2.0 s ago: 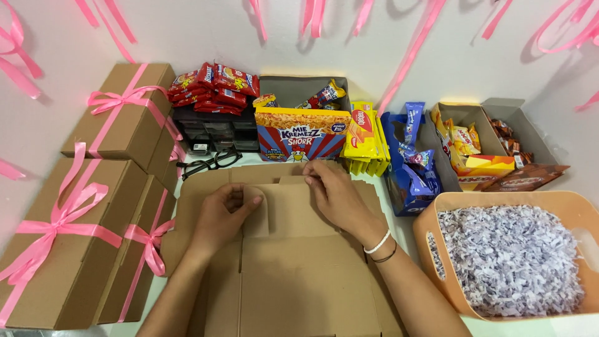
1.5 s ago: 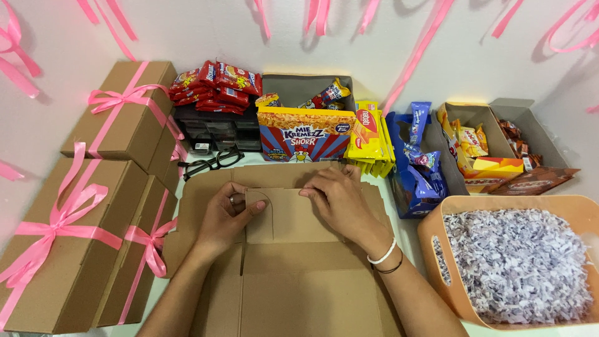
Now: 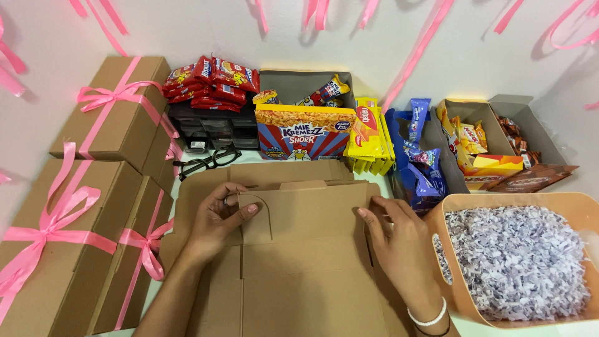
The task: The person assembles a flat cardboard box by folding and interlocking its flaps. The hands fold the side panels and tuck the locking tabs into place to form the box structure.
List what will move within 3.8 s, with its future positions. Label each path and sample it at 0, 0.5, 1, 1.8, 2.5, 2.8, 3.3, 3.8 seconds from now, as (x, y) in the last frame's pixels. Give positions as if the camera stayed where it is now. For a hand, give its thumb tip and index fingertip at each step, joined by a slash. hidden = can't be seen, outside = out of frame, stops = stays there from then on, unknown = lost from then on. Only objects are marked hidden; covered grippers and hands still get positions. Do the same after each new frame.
left hand: (254, 208)/(247, 194) (257, 213)/(250, 198) (258, 212)/(251, 204) (259, 212)/(238, 210) (259, 213)/(237, 211) (258, 212)/(238, 210) (264, 232)/(253, 196) (236, 218)/(213, 197)
right hand: (362, 213)/(372, 200) (363, 213)/(369, 222) (366, 205)/(356, 213) (349, 222)/(348, 201) (351, 234)/(377, 234) (356, 222)/(379, 234) stops

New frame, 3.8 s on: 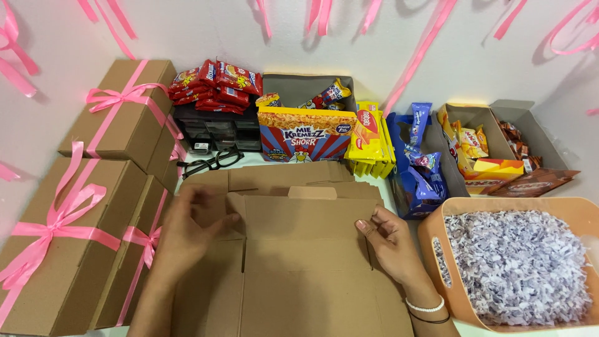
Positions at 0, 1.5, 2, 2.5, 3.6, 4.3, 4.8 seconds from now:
left hand: (236, 218)/(215, 197) (253, 214)/(260, 218) (250, 210)/(255, 215) (263, 227)/(221, 235) (259, 244)/(266, 231) (264, 242)/(236, 241) (261, 224)/(232, 235)

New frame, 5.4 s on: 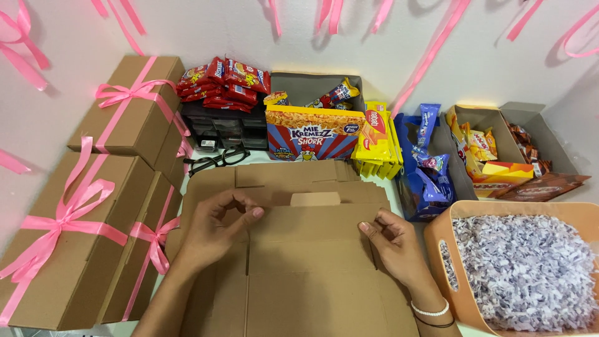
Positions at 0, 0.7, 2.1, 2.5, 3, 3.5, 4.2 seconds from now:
left hand: (260, 210)/(255, 212) (275, 230)/(271, 228) (279, 236)/(273, 223) (267, 233)/(277, 204) (263, 217)/(245, 207) (261, 223)/(263, 227) (270, 230)/(237, 238)
right hand: (362, 223)/(385, 238) (362, 223)/(386, 237) (356, 227)/(357, 222) (356, 228)/(352, 212) (355, 226)/(355, 220) (356, 226)/(372, 238) (349, 227)/(357, 185)

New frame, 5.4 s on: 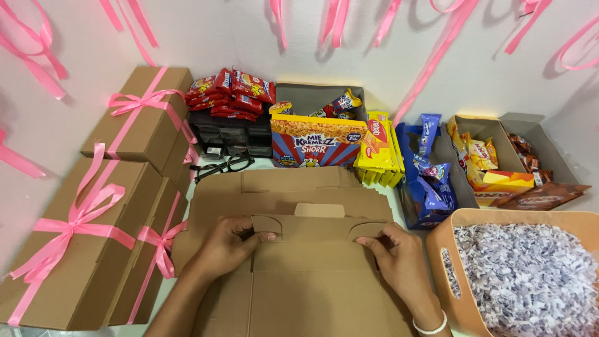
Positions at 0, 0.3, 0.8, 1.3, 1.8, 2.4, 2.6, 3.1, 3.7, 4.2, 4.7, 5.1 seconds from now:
left hand: (274, 235)/(235, 242) (276, 235)/(244, 244) (275, 238)/(271, 238) (275, 237)/(274, 230) (264, 227)/(261, 234) (277, 230)/(281, 223) (273, 223)/(277, 218) (273, 225)/(269, 223) (270, 229)/(264, 233) (279, 242)/(274, 227) (282, 237)/(282, 232) (283, 237)/(284, 230)
right hand: (360, 238)/(380, 253) (361, 237)/(381, 251) (365, 238)/(380, 249) (366, 239)/(380, 248) (371, 236)/(378, 242) (385, 225)/(374, 219) (386, 224)/(378, 218) (386, 225)/(377, 218) (388, 222)/(371, 225) (390, 221)/(372, 224) (395, 227)/(377, 213) (386, 228)/(392, 246)

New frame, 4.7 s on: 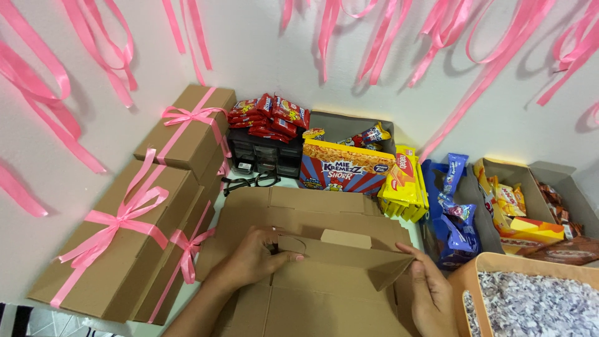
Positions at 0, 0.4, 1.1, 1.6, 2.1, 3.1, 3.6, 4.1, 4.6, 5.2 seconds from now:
left hand: (304, 257)/(304, 251) (305, 256)/(306, 250) (302, 254)/(283, 260) (297, 256)/(273, 255) (293, 255)/(266, 254) (294, 237)/(301, 230) (297, 245)/(301, 242) (293, 243)/(294, 242) (296, 252)/(275, 260) (300, 256)/(303, 243)
right hand: (417, 261)/(399, 245) (407, 262)/(412, 281) (389, 263)/(397, 275) (387, 265)/(396, 273) (392, 265)/(399, 277) (399, 254)/(392, 259) (404, 252)/(390, 247) (401, 254)/(390, 243) (385, 263)/(387, 263) (408, 274)/(417, 247)

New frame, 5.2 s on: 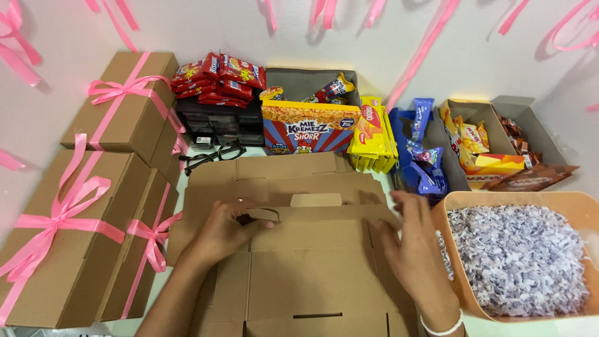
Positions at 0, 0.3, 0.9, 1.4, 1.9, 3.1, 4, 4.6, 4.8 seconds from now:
left hand: (272, 224)/(275, 210) (273, 225)/(275, 213) (272, 222)/(275, 208) (241, 241)/(249, 204) (259, 225)/(257, 205) (262, 219)/(242, 193) (251, 199)/(239, 175) (302, 285)/(289, 266) (305, 279)/(292, 260)
right hand: (382, 224)/(388, 197) (376, 213)/(393, 191) (360, 215)/(356, 217) (361, 214)/(366, 225) (361, 213)/(370, 227) (352, 221)/(372, 176) (383, 202)/(392, 187) (372, 211)/(375, 192) (372, 208)/(374, 190)

